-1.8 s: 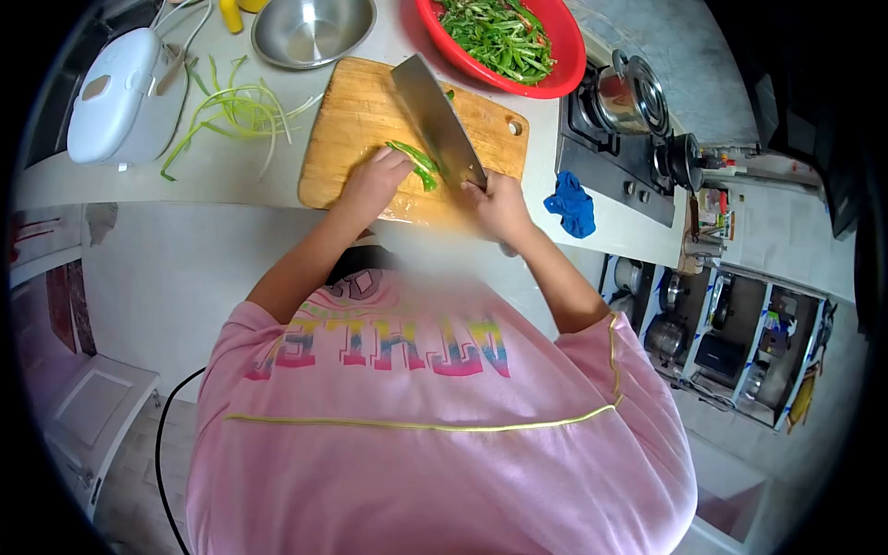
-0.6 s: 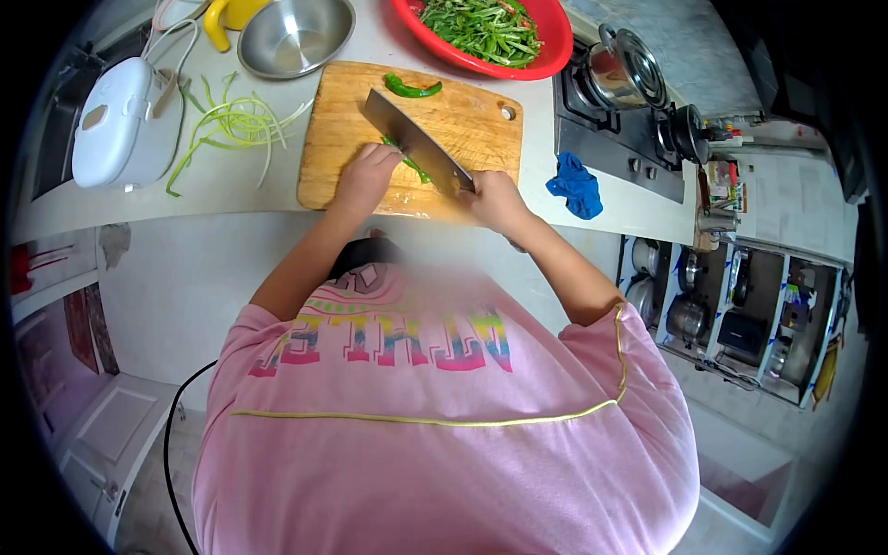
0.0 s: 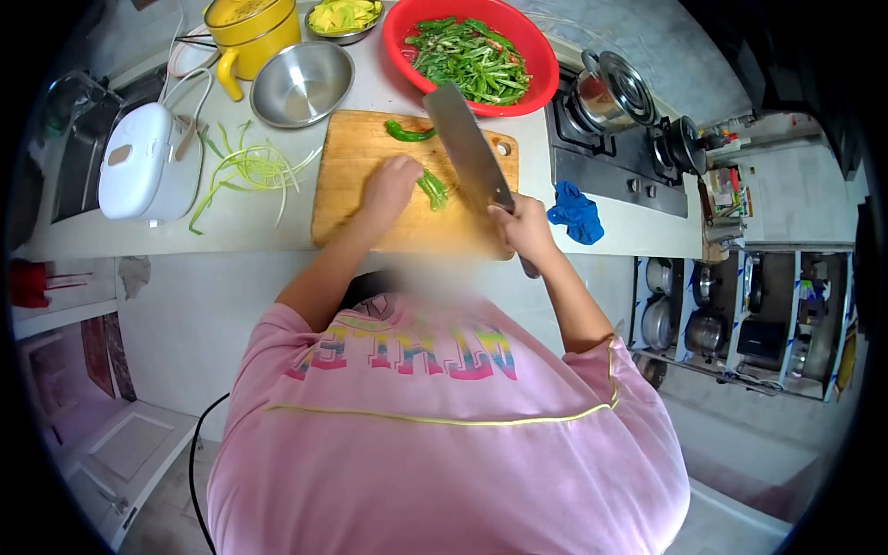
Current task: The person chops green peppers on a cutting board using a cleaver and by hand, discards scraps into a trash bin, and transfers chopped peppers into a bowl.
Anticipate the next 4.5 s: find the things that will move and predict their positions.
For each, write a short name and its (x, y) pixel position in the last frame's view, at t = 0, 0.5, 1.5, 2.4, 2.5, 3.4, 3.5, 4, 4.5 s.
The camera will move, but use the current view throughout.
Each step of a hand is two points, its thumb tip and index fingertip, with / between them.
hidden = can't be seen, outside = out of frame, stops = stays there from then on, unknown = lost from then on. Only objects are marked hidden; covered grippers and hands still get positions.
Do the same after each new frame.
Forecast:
steel cleaver: (468, 147) (448, 193) (404, 180) (380, 171) (399, 161) (399, 168) (400, 180) (373, 163) (399, 168)
green pepper: (408, 135) (409, 153) (398, 197) stops
left hand: (412, 172)/(415, 167) (382, 171)/(386, 156) (389, 207)/(398, 200) (386, 208)/(398, 200) (385, 213)/(396, 203) (384, 210)/(395, 199) (385, 209)/(396, 199) (386, 207)/(396, 199) (375, 204)/(385, 194)
right hand: (492, 211)/(495, 210) (482, 246)/(483, 244) (456, 223)/(461, 223) (431, 218)/(435, 216) (432, 211)/(440, 211) (441, 218)/(451, 218) (444, 224)/(456, 224) (419, 209)/(426, 209) (442, 218)/(452, 219)

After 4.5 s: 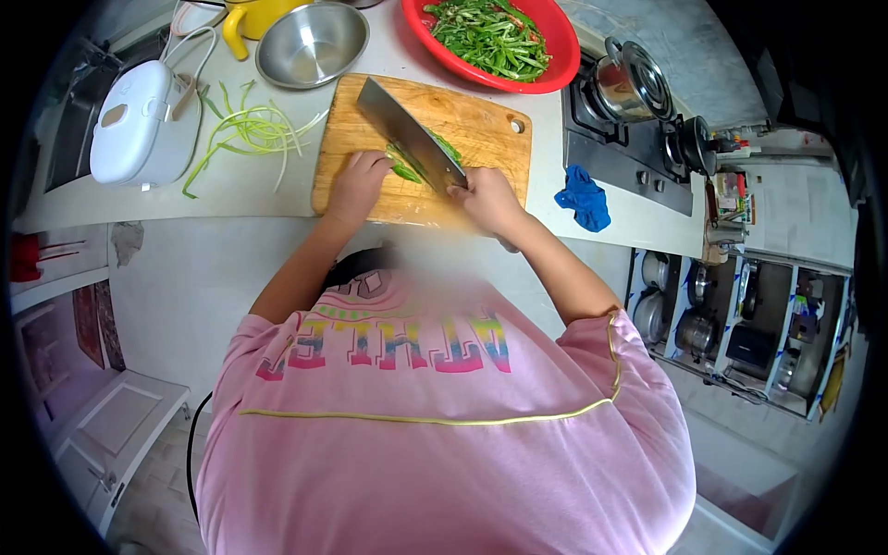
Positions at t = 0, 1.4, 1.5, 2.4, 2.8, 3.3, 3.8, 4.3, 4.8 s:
steel cleaver: (411, 136) (412, 153) (413, 157) (415, 156) (402, 143) (401, 145) (398, 157) (401, 123) (493, 148)
green pepper: (402, 166) (398, 173) (401, 172) (406, 167) (403, 173) (401, 176) (421, 154) stops
right hand: (453, 192)/(462, 193) (448, 213)/(454, 212) (451, 213)/(458, 212) (471, 187)/(481, 183) (450, 187)/(457, 191) (444, 191)/(456, 192) (451, 204)/(456, 202) (437, 175)/(445, 175) (499, 203)/(501, 205)

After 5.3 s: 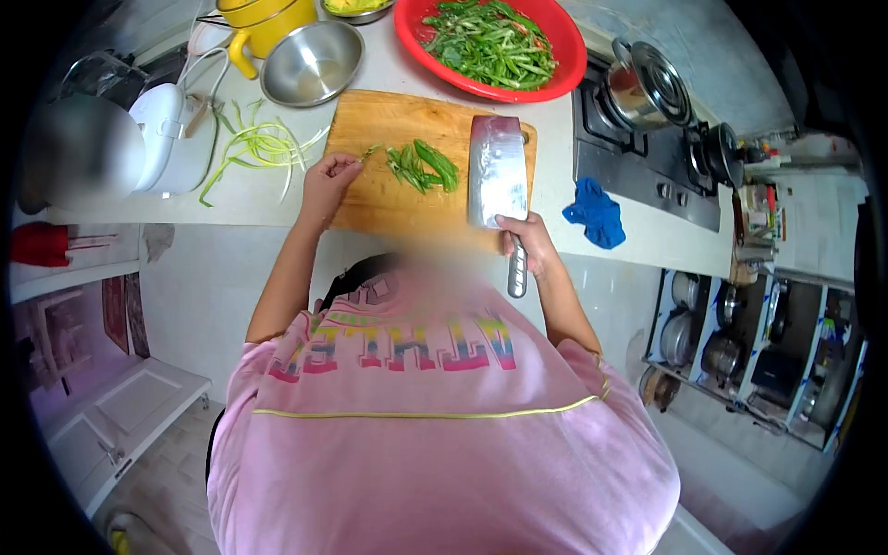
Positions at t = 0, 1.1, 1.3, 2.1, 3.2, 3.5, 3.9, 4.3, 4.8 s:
steel cleaver: (498, 171) (268, 321) (253, 373) (489, 248) (488, 176) (539, 71) (550, 147) (533, 197) (504, 164)
sliced green pepper strips: (434, 164) (434, 164) (434, 164) (434, 164) (462, 133) (509, 39) hidden hidden hidden
green pepper: (407, 168) (407, 168) (407, 168) (407, 168) (407, 168) (407, 168) (435, 157) hidden hidden
left hand: (359, 166)/(357, 165) (289, 469)/(294, 470) (300, 484)/(308, 484) (243, 265)/(238, 257) (471, 154)/(481, 133) (525, 41)/(538, 13) (426, 140)/(429, 132) (466, 68)/(465, 54) (388, 98)/(392, 91)
right hand: (499, 222)/(501, 221) (317, 349)/(322, 339) (297, 400)/(300, 384) (485, 285)/(481, 286) (483, 229)/(477, 227) (529, 104)/(524, 106) (543, 196)/(541, 198) (526, 241)/(522, 241) (519, 221)/(522, 217)

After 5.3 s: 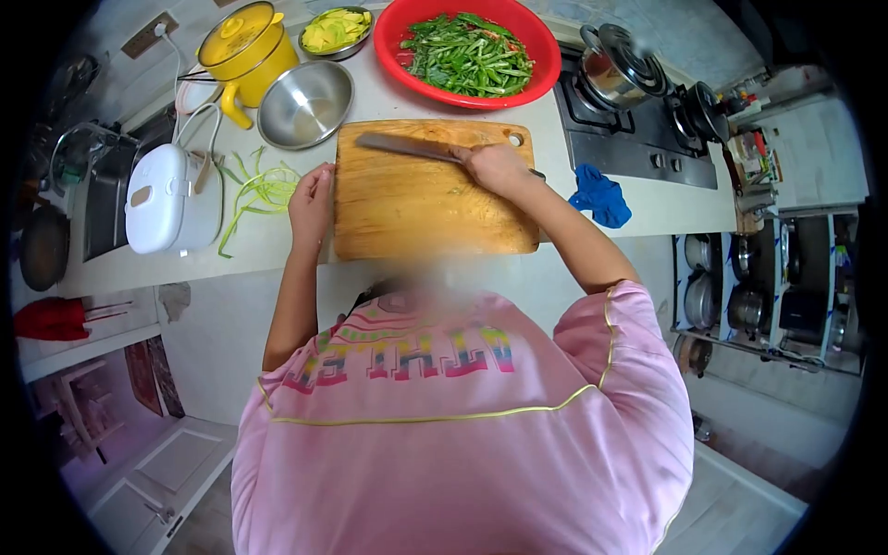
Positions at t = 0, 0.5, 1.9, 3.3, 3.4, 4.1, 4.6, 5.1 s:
steel cleaver: (409, 146) (453, 157) (540, 202) (407, 216) (382, 228) (298, 486) (358, 502) (357, 493)
left hand: (326, 173)/(331, 167) (348, 181)/(353, 176) (381, 176)/(365, 151) (429, 195)/(389, 164) (401, 202)/(356, 177) (286, 477)/(282, 496) (358, 498)/(360, 493) (354, 486)/(360, 495)
right hand: (471, 162)/(458, 151) (512, 182)/(498, 165) (557, 247)/(555, 256) (416, 258)/(416, 262) (399, 269)/(398, 274) (322, 478)/(330, 474) (363, 500)/(364, 497) (359, 487)/(362, 486)

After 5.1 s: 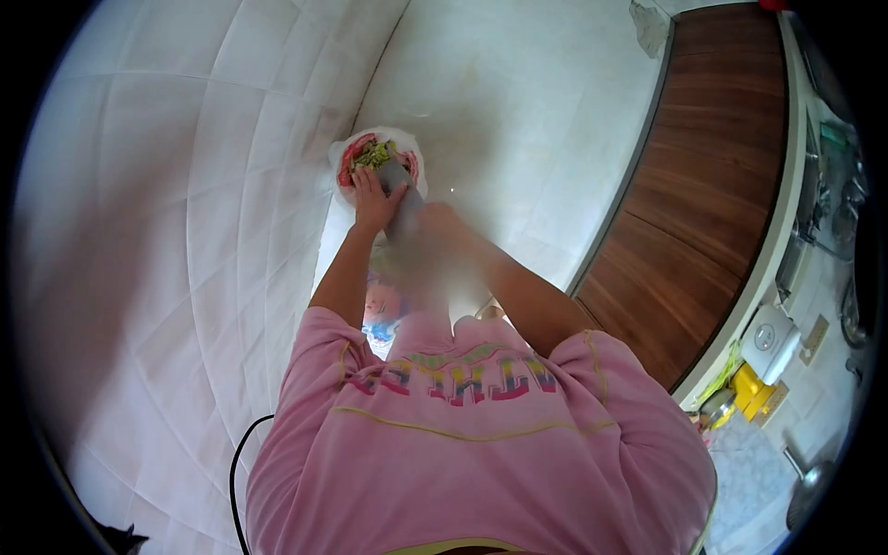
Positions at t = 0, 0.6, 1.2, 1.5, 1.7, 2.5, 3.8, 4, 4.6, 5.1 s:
steel cleaver: (400, 198) (461, 236) (501, 265) (521, 264) (541, 287) (654, 459) (633, 463) (635, 466) (629, 480) (632, 468)
small trash bin with white liner: (377, 168) (382, 168) (384, 173) (397, 172) (392, 171) hidden hidden hidden hidden hidden
left hand: (403, 186)/(366, 168) (344, 142)/(345, 151) (392, 147)/(382, 142) (400, 169)/(395, 145) (389, 155)/(376, 144) (740, 202)/(721, 204) (644, 458)/(658, 459) (662, 455)/(680, 450) (642, 449)/(660, 444) (658, 448)/(665, 454)
right hand: (420, 218)/(418, 222) (489, 268)/(485, 270) (510, 299)/(504, 299) (523, 302)/(515, 302) (538, 321)/(531, 320) (630, 469)/(629, 467) (620, 466)/(617, 466) (623, 470)/(621, 469) (619, 479)/(617, 477) (623, 468)/(620, 467)

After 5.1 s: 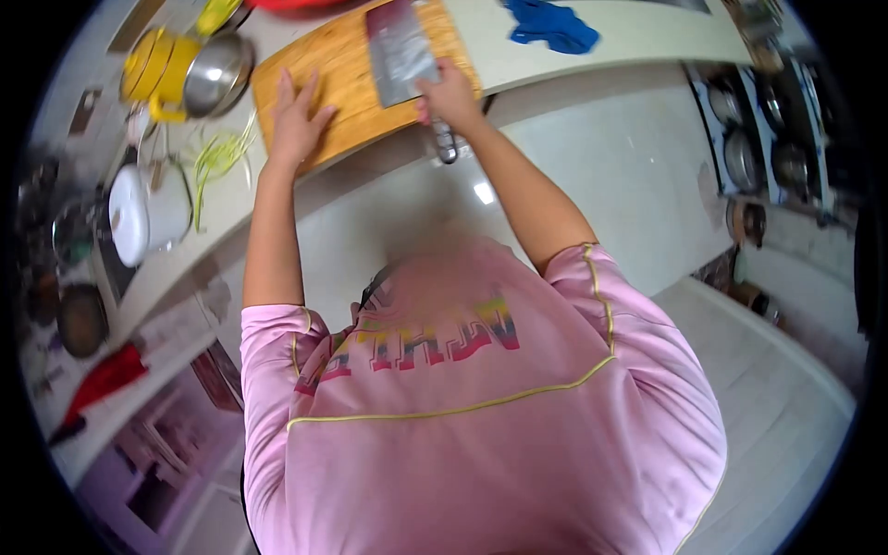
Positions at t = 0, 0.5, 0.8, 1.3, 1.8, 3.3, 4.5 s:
steel cleaver: (401, 53) (352, 164) (253, 310) (195, 338) (180, 311) (259, 412) (516, 321)
left hand: (324, 105)/(313, 73) (253, 325)/(245, 314) (245, 384)/(240, 377) (213, 388)/(213, 382) (119, 340)/(119, 334) (152, 326)/(157, 319) (342, 158)/(356, 148)
right hand: (417, 82)/(426, 70) (394, 207)/(394, 183) (275, 326)/(274, 311) (201, 336)/(203, 336) (186, 314)/(184, 317) (258, 420)/(255, 423) (506, 340)/(501, 347)

